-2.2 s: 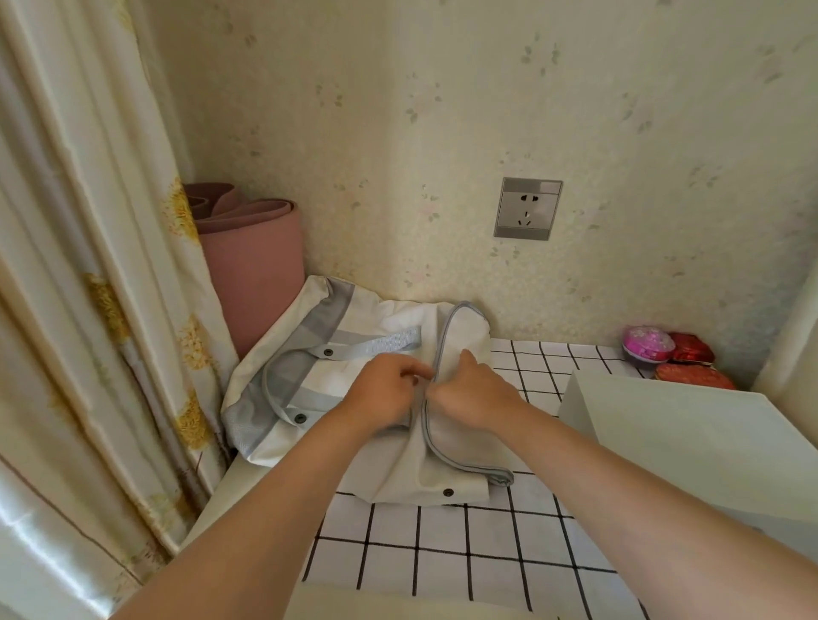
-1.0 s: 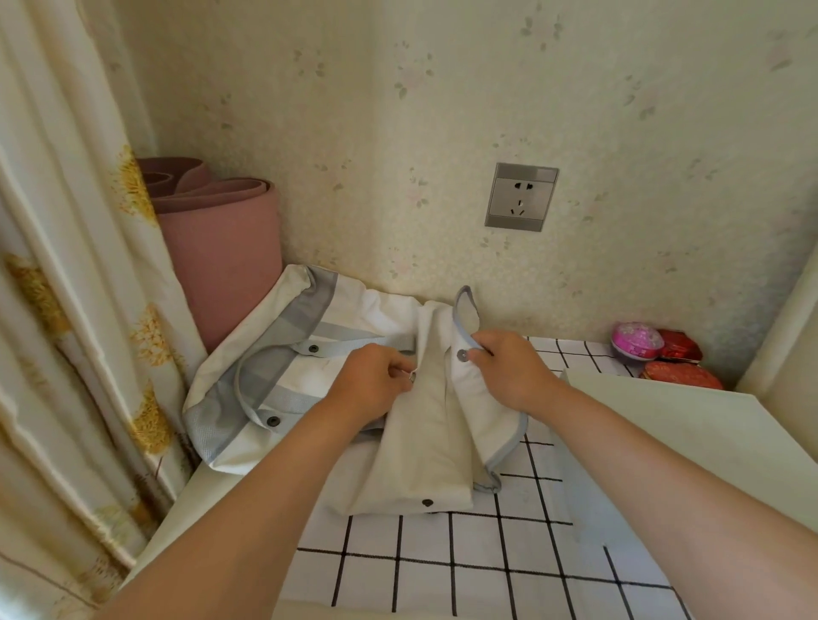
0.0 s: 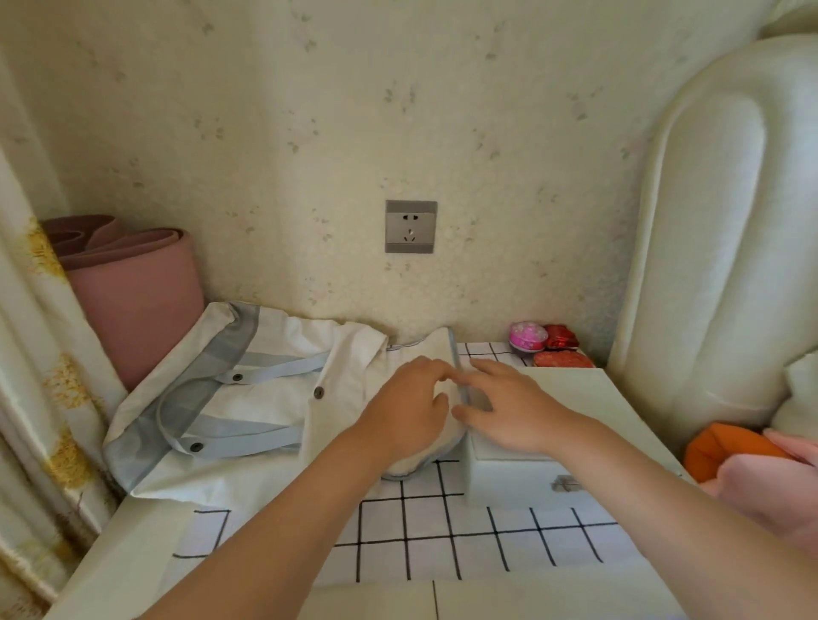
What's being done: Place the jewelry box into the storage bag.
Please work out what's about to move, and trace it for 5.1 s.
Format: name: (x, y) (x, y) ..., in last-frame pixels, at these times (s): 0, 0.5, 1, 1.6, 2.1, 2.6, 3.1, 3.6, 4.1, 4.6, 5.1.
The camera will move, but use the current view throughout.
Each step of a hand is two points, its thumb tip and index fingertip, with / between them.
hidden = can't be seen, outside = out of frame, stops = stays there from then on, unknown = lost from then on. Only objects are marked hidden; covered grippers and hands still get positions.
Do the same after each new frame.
white jewelry box: (562, 435) (562, 435) (547, 433) (558, 431) (544, 383) (451, 407) (456, 409) (460, 408) (454, 413) (462, 414) (440, 409)
left hand: (444, 390)/(460, 370) (497, 413)/(467, 391) (494, 426)/(460, 455) (542, 466)/(498, 408) (523, 408)/(459, 337) (426, 435)/(381, 375) (426, 412)/(393, 355) (399, 361)/(394, 339) (413, 404)/(402, 383) (426, 392)/(402, 369) (413, 422)/(381, 408)
right hand: (453, 408)/(450, 372) (563, 429)/(585, 386) (585, 426)/(612, 389) (606, 490)/(620, 402) (587, 441)/(611, 357) (494, 448)/(504, 369) (446, 488)/(428, 398) (459, 483)/(425, 412) (527, 465)/(481, 412) (500, 405)/(510, 422) (477, 394)/(491, 383)

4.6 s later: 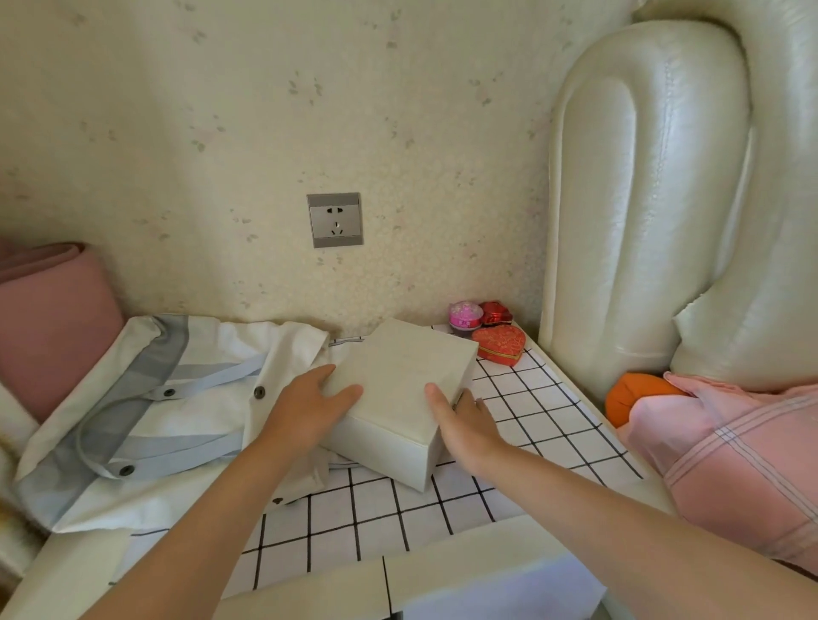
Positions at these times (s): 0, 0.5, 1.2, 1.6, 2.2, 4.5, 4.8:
white and gray storage bag: (194, 418) (194, 418) (194, 418) (198, 418) (183, 423) (189, 401) (194, 406)
white jewelry box: (399, 396) (376, 395) (368, 394) (375, 397) (364, 379) hidden hidden
left hand: (359, 381)/(336, 362) (346, 411)/(316, 403) (312, 451)/(304, 406) (277, 423)/(298, 404) (233, 386)/(278, 328) (233, 388)/(289, 314) (260, 390)/(295, 328)
right hand: (428, 383)/(445, 398) (408, 375)/(424, 364) (397, 373)/(399, 347) (410, 380)/(406, 356) (403, 349)/(385, 346) (242, 381)/(266, 359) (271, 396)/(255, 398)

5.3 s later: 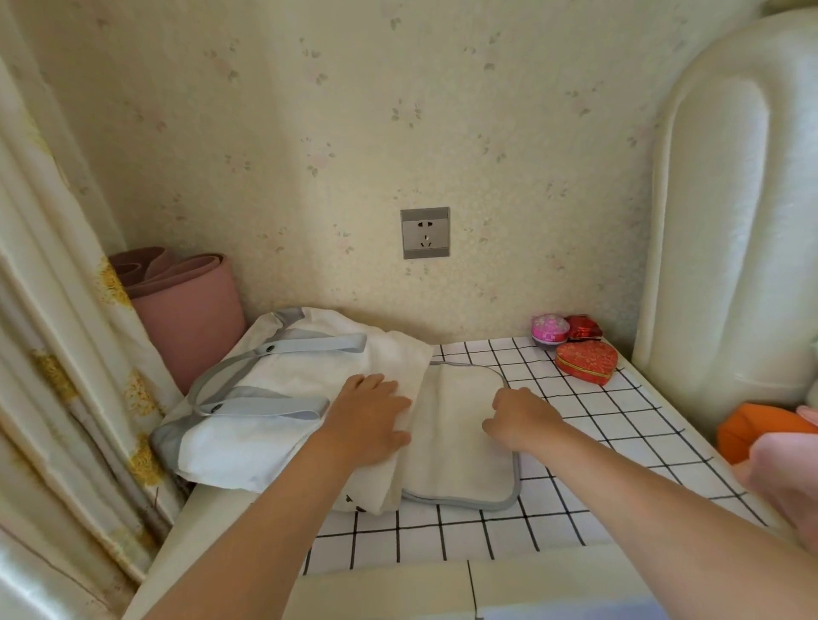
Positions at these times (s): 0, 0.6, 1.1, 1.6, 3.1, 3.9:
white and gray storage bag: (320, 409) (320, 411) (315, 412) (300, 417) (296, 410) (295, 410)
left hand: (410, 429)/(410, 402) (376, 404)/(391, 354) (369, 394)/(353, 365) (354, 378)/(356, 393) (345, 366)/(353, 368) (347, 363)/(356, 368)
right hand: (489, 425)/(497, 412) (481, 433)/(498, 419) (414, 377)/(416, 383) (385, 394)/(389, 406) (371, 377)/(380, 394) (374, 358)/(378, 380)

